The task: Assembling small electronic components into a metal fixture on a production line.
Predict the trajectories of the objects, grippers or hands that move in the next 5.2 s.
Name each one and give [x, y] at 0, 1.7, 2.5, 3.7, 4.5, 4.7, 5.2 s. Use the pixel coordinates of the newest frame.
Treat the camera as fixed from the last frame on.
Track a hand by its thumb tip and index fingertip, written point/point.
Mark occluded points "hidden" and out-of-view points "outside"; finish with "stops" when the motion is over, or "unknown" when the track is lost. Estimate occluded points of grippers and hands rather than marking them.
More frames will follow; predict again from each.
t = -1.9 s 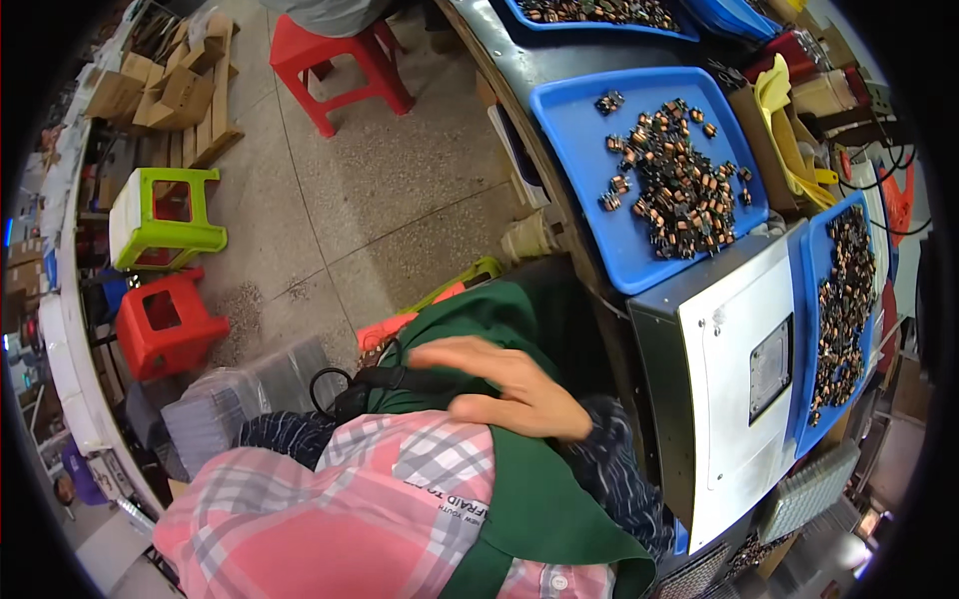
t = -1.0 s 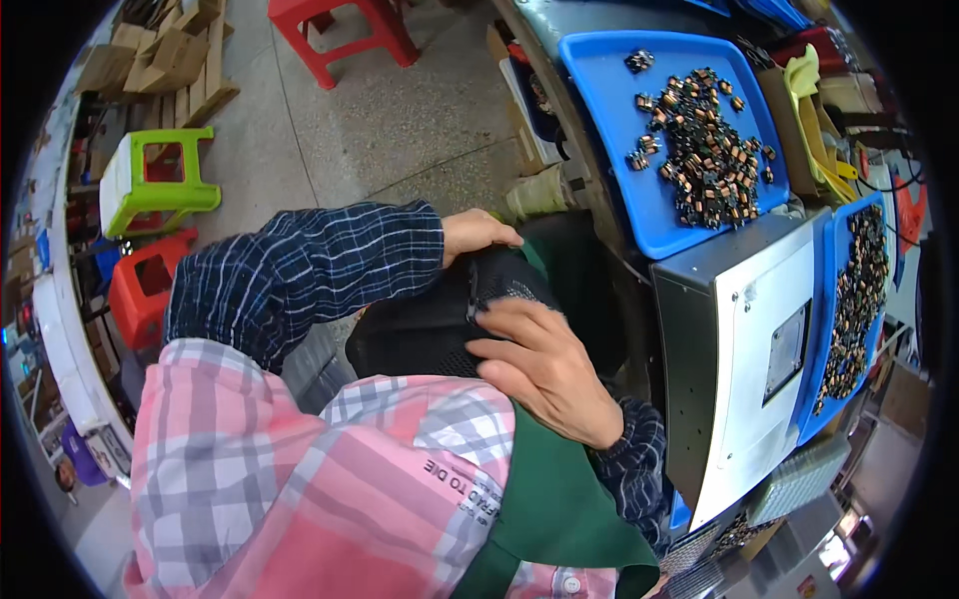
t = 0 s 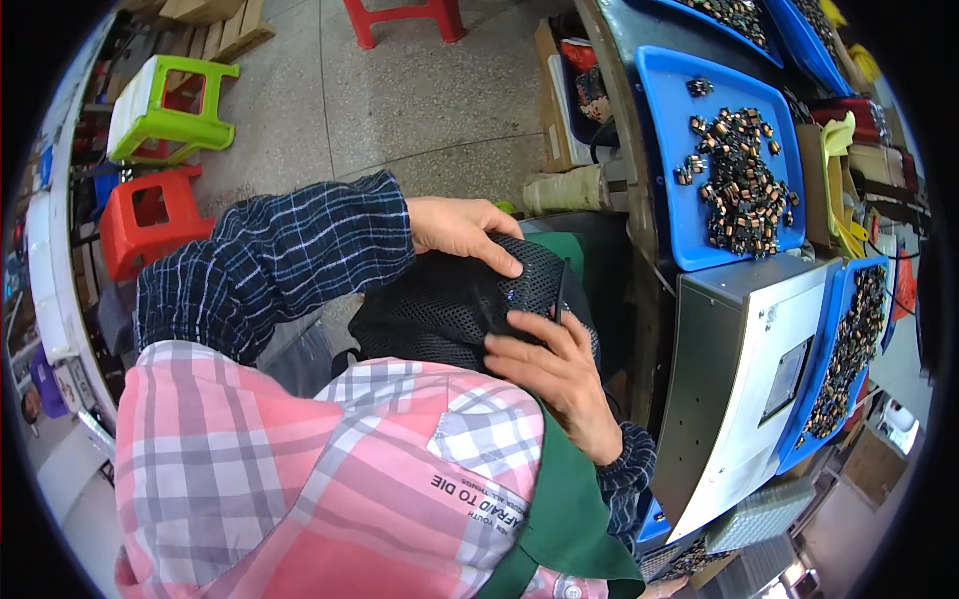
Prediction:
black mesh bag: [468, 307] [507, 323] [509, 330] [406, 209] hidden hidden hidden
small copper coil component: hidden hidden hidden hidden [825, 421] [789, 380] [787, 372]
left hand: [519, 277]/[525, 268] [500, 312]/[511, 262] [547, 290]/[507, 271] [425, 99]/[425, 100] [850, 283]/[868, 285] [848, 284]/[859, 288] [850, 291]/[858, 292]
right hand: [507, 390]/[498, 360] [539, 377]/[548, 341] [528, 398]/[542, 371] [783, 460]/[797, 451] [817, 429]/[827, 422] [787, 394]/[798, 384] [785, 382]/[794, 375]

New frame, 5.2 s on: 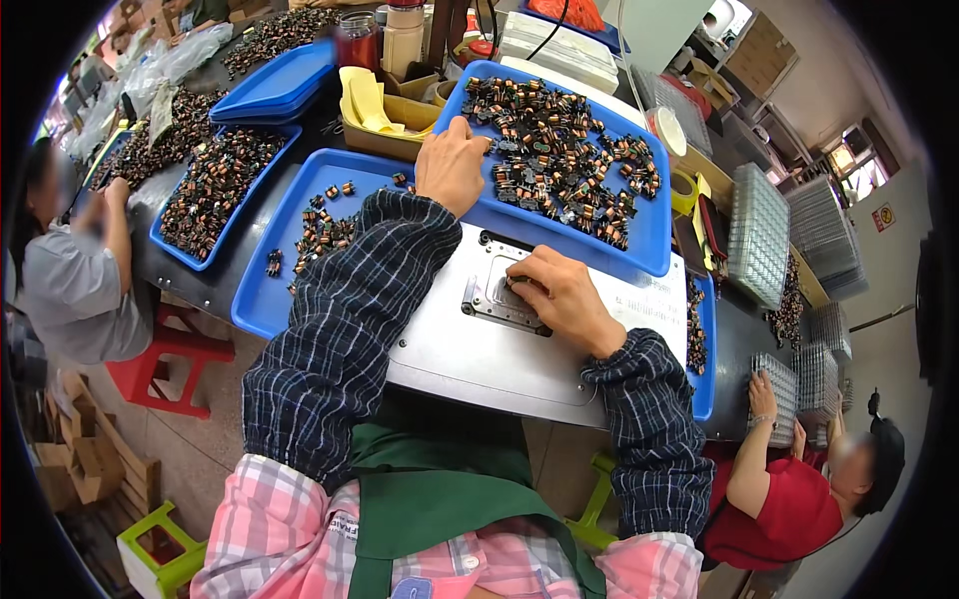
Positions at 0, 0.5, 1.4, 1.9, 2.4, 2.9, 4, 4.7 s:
small copper coil component: hidden [515, 238] [515, 285] [358, 233] hidden hidden hidden hidden
small copper coil component: hidden [629, 213] [630, 212] [523, 274] [507, 279] [643, 256] hidden hidden
small copper coil component: hidden hidden hidden hidden hidden [485, 147] [516, 286] [365, 222]
small copper coil component: hidden hidden hidden hidden hidden hidden [575, 240] [536, 274]
left hand: [477, 158]/[483, 145] [504, 246]/[517, 227] [508, 288]/[519, 278] [367, 244]/[368, 222] [453, 155]/[463, 134] [480, 163]/[480, 140] [507, 285]/[521, 279] [381, 223]/[388, 199]
right hand: [520, 283]/[515, 272] [630, 215]/[630, 207] [630, 208]/[631, 214] [527, 276]/[526, 265] [512, 284]/[511, 274] [638, 207]/[623, 218] [582, 226]/[580, 234] [511, 276]/[525, 274]

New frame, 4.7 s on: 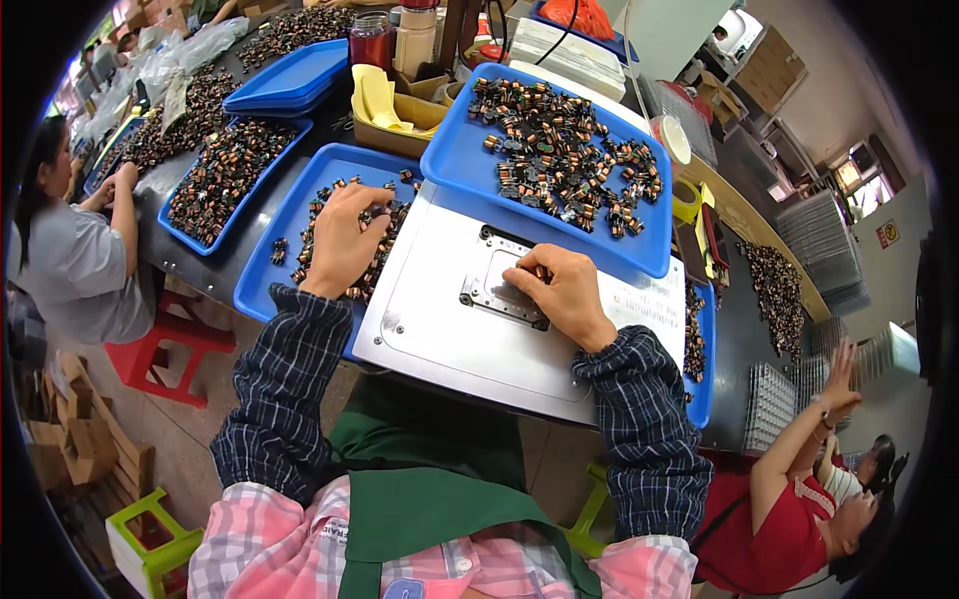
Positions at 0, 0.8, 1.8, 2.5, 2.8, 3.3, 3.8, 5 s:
small copper coil component: [536, 273] [656, 251] hidden hidden hidden hidden hidden hidden
small copper coil component: hidden hidden [533, 257] [510, 272] hidden hidden hidden hidden
small copper coil component: hidden hidden [501, 164] [505, 199] [489, 234] [520, 278] [521, 282] hidden
small copper coil component: hidden hidden hidden hidden hidden [633, 223] [625, 217] [547, 252]
left hand: [387, 217]/[395, 193] [517, 178]/[510, 157] [506, 176]/[496, 160] [498, 205]/[508, 190] [489, 245]/[506, 230] [506, 279]/[523, 270] [509, 279]/[526, 275] [522, 193]/[511, 175]
right hand: [512, 273]/[526, 272] [664, 209]/[651, 218] [545, 262]/[545, 252] [508, 280]/[517, 272] [557, 239]/[549, 237] [616, 219]/[628, 205] [616, 221]/[629, 206] [549, 261]/[543, 240]

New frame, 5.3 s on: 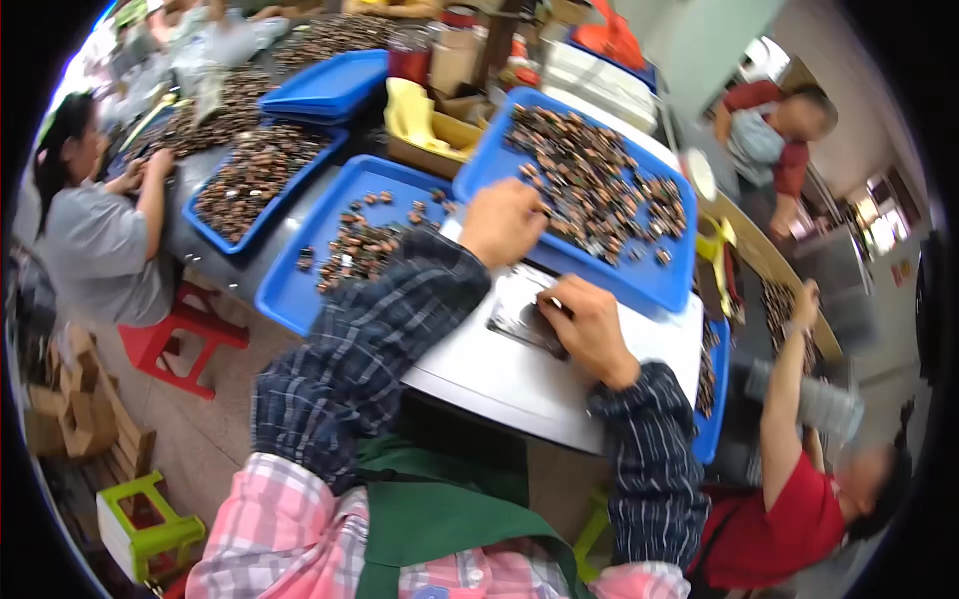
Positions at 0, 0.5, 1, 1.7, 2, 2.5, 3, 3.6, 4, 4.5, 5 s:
small copper coil component: hidden hidden [543, 205] [542, 270] [544, 301] [533, 279] [522, 257] hidden hidden hidden hidden
small copper coil component: hidden hidden hidden [643, 253] [659, 253] [621, 252] [576, 287] [535, 305] [533, 303] hidden hidden
left hand: [546, 219]/[541, 211] [556, 241]/[550, 225] [536, 211]/[540, 204] [525, 277]/[543, 261] [535, 304]/[548, 294] [529, 312]/[545, 310] [498, 263]/[515, 247] [544, 211]/[542, 193] [553, 221]/[546, 213] [535, 223]/[538, 211] [539, 234]/[547, 220]
right hand: [549, 306]/[548, 294] [562, 304]/[558, 296] [720, 320]/[729, 311] [637, 262]/[642, 241] [652, 260]/[660, 245] [622, 260]/[624, 243] [578, 292]/[571, 279] [540, 309]/[534, 296] [540, 309]/[535, 297] [649, 275]/[658, 266] [655, 258]/[656, 258]

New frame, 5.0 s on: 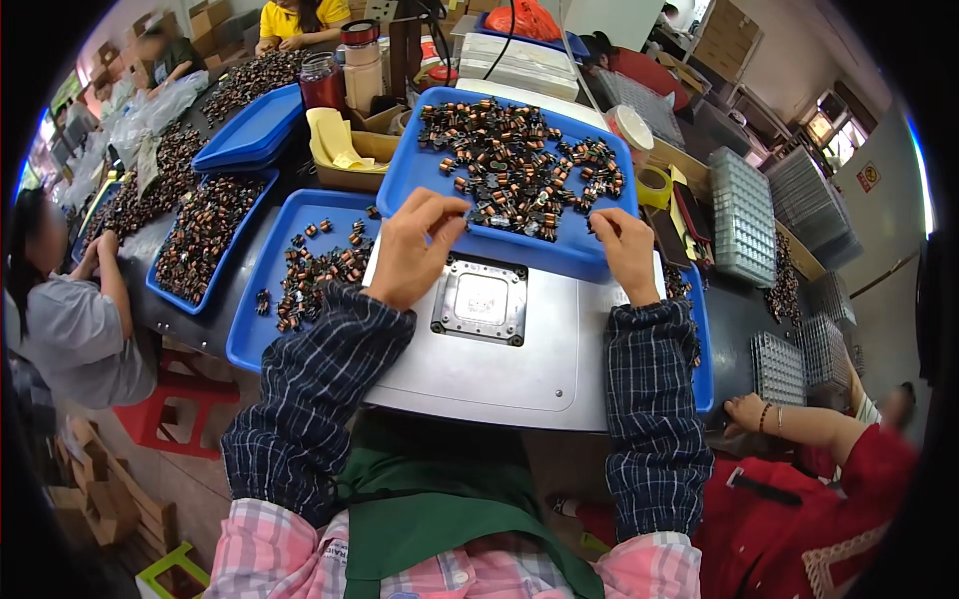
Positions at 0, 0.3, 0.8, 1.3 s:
small copper coil component: [593, 225] [523, 247] [499, 272] [475, 292]
small copper coil component: [468, 217] [475, 287] [488, 301] [338, 246]
left hand: [458, 224]/[463, 208] [468, 285]/[478, 273] [479, 303]/[494, 295] [346, 252]/[347, 234]
right hand: [591, 217]/[593, 217] [529, 249]/[526, 241] [504, 275]/[501, 260] [483, 297]/[479, 288]

